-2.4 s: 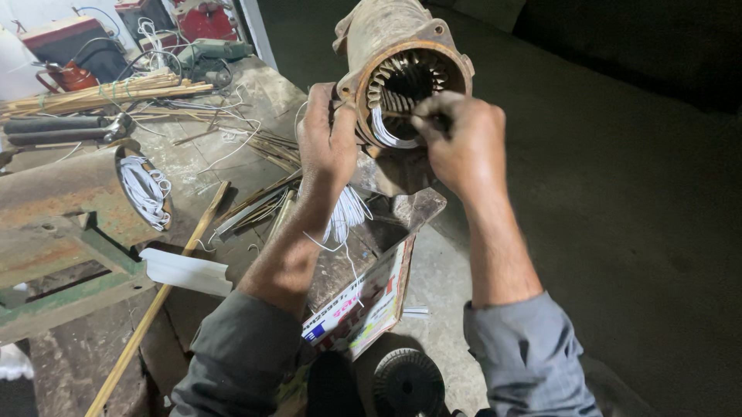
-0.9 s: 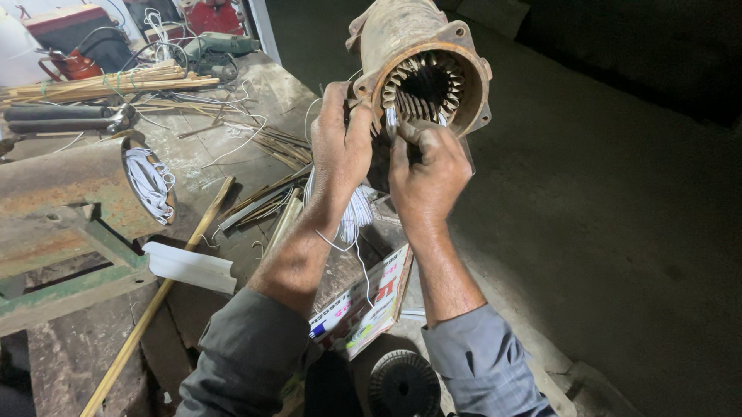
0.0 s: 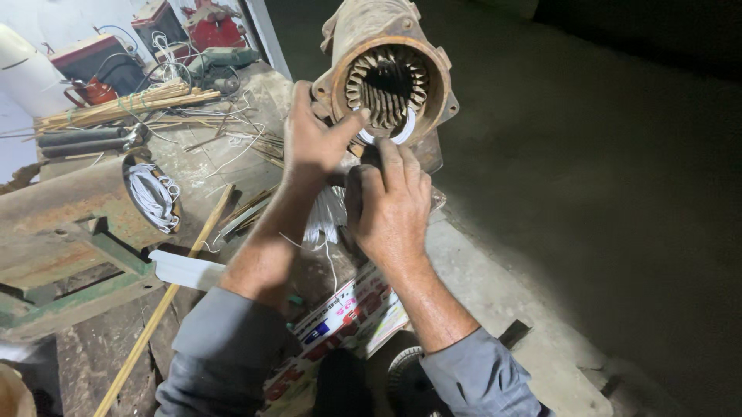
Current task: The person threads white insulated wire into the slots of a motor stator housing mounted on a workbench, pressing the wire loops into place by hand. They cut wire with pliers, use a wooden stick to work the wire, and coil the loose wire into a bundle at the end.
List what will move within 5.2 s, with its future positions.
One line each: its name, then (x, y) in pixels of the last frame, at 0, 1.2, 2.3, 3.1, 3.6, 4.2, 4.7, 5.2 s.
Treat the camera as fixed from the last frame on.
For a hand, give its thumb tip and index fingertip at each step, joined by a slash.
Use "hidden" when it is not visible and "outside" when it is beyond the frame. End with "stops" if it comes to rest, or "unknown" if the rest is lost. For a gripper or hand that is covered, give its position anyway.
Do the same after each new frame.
rusty motor stator housing: (383, 72) (389, 59) (387, 56) (408, 78) (412, 73) stops
left hand: (363, 111)/(332, 92) (365, 107)/(335, 99) (350, 108)/(334, 97) (366, 104)/(331, 74) (239, 153)/(234, 153) (259, 207)/(253, 202) (259, 219)/(257, 214) (266, 193)/(273, 170)
right hand: (353, 184)/(365, 168) (374, 146)/(379, 127) (396, 118)/(376, 72) (431, 271)/(429, 261) (574, 347)/(576, 343) (566, 375)/(568, 372) (516, 350)/(513, 342) (496, 298)/(495, 285)

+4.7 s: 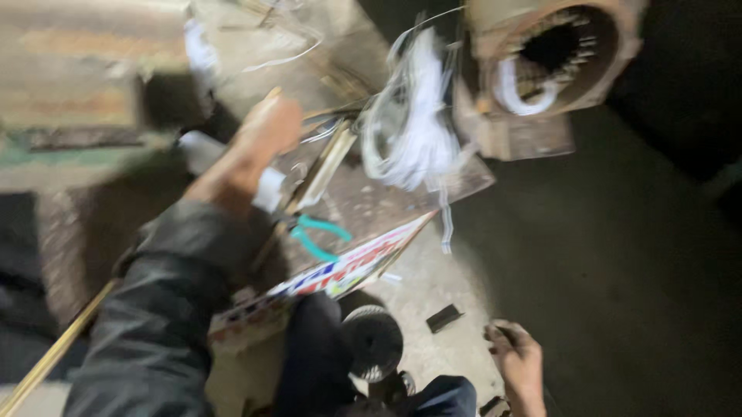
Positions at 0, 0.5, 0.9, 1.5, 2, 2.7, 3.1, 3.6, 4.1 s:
rusty motor stator housing: (554, 49) (554, 49) (554, 49) (554, 49) (539, 25) (517, 30) stops
thin wooden slot wedge: hidden (352, 105) (512, 192) (592, 152) (617, 136) (559, 91) (557, 88) (547, 92) (548, 88)
left hand: (285, 137)/(283, 131) (354, 113)/(370, 91) (480, 188)/(496, 174) (564, 46)/outside (533, 40)/outside (639, 25)/outside (652, 13)/outside (645, 13)/outside (632, 14)/outside
right hand: (494, 332)/(491, 326) (537, 288)/(540, 276) (520, 198)/(543, 166) (571, 165)/(607, 129) (615, 141)/(624, 135) (571, 126)/(571, 113) (578, 125)/(572, 111) (574, 120)/(567, 107) (563, 102)/(615, 30)

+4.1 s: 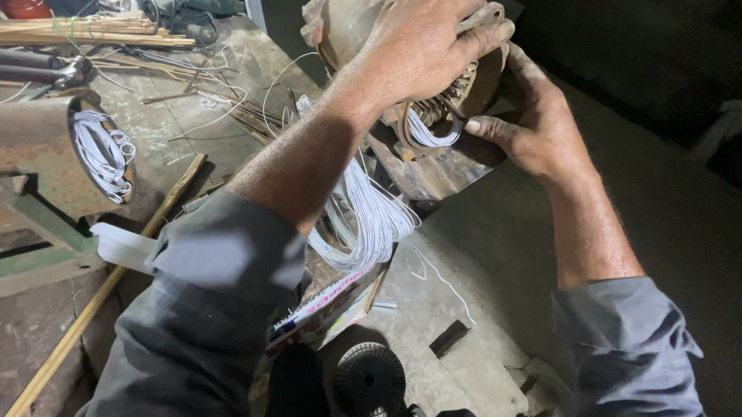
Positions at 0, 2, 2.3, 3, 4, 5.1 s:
rusty motor stator housing: (417, 64) (435, 107) (411, 93) stops
teal-handled pliers: (246, 306) (246, 306) (246, 306) (220, 303) (241, 298) (334, 323)
white folded insulation sheet: (124, 248) (124, 248) (124, 248) (124, 248) (168, 245) (242, 284)
right hand: (472, 126)/(505, 48) (469, 142)/(490, 118) (477, 261)/(489, 267) (247, 319)/(251, 301) (260, 304)/(272, 287) (350, 324)/(342, 333)

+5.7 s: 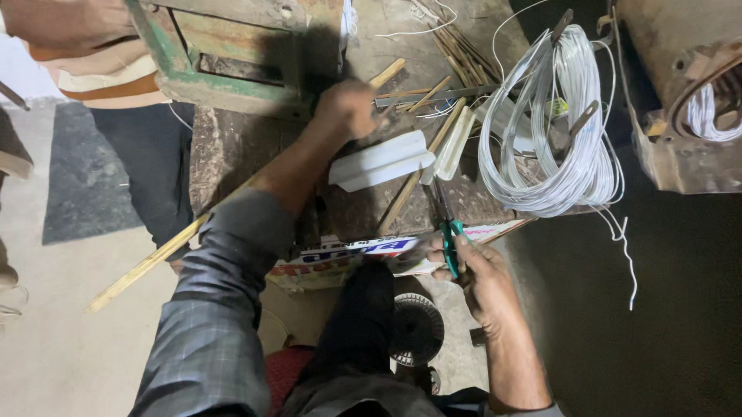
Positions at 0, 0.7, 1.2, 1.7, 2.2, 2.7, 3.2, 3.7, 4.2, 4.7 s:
teal-handled pliers: (450, 229) (446, 225) (454, 262) (498, 316) (492, 320) (572, 346) outside outside outside outside
short flat wooden stick: (420, 168) (420, 168) (420, 168) (420, 168) (447, 134) (558, 85) outside outside outside outside
left hand: (380, 112)/(374, 97) (396, 89)/(400, 88) (415, 184)/(431, 185) (390, 205)/(417, 205) (424, 150)/(421, 116) (506, 138)/(524, 92) outside outside outside outside
right hand: (463, 236)/(440, 241) (442, 241)/(454, 244) (454, 279)/(457, 284) (503, 333)/(492, 337) (496, 333)/(483, 341) (576, 368)/(575, 358) outside outside outside outside

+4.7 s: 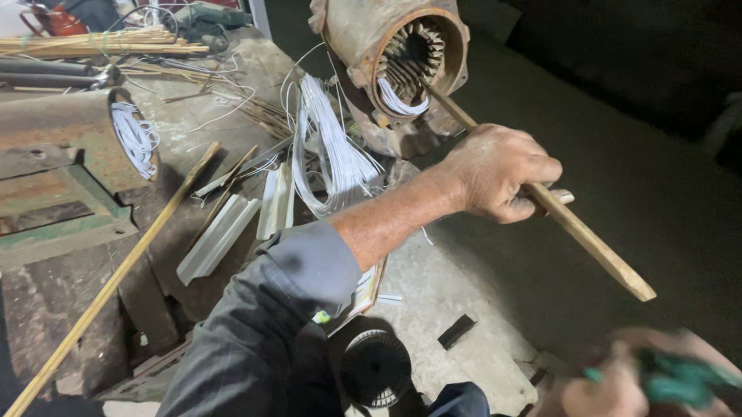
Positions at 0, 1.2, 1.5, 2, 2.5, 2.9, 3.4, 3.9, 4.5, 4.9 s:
teal-handled pliers: (672, 380) (642, 319) (633, 311) (517, 283) (326, 245) (312, 227) stops
short flat wooden stick: (537, 191) (534, 179) (533, 176) (492, 217) hidden hidden hidden hidden hidden hidden
left hand: (555, 201)/(525, 185) (560, 190)/(526, 174) (562, 186)/(524, 172) (531, 239)/(509, 223) unknown
right hand: (591, 324)/(661, 323) (601, 303)/(674, 292) (589, 311)/(655, 307) (491, 282)/(528, 254) (320, 260)/(313, 228) (310, 254)/(311, 227) (452, 156)/(457, 144) (415, 140)/(418, 102) (380, 143)/(392, 118) (411, 131)/(428, 117)

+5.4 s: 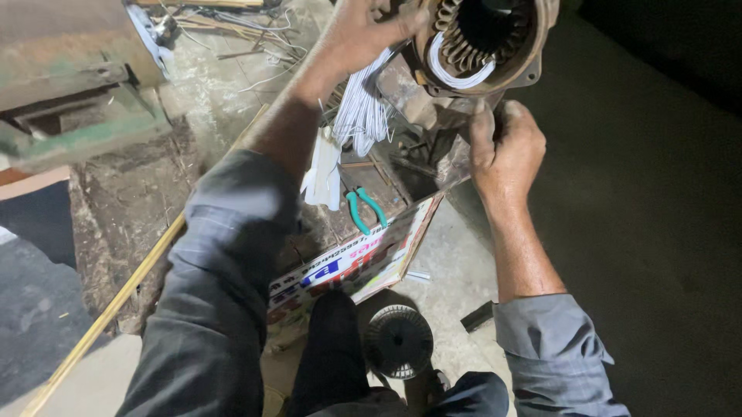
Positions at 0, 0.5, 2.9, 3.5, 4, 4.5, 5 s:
teal-handled pliers: (362, 204) (362, 204) (362, 204) (362, 204) (362, 204) (376, 217) (387, 283)
cream folded insulation sheet: (325, 169) (325, 169) (325, 169) (349, 202) (351, 187) (337, 185) (324, 170)
left hand: (417, 23)/(405, 3) (304, 63)/(298, 47) (386, 112)/(380, 96) (309, 184)/(291, 180) (354, 243)/(348, 222) (355, 237)/(340, 226) (371, 212)/(366, 196)
right hand: (481, 105)/(494, 124) (547, 103)/(541, 119) (313, 248)/(331, 218) (342, 243)/(354, 226) (361, 233)/(375, 225) (379, 231)/(390, 223) (407, 302)/(413, 293)

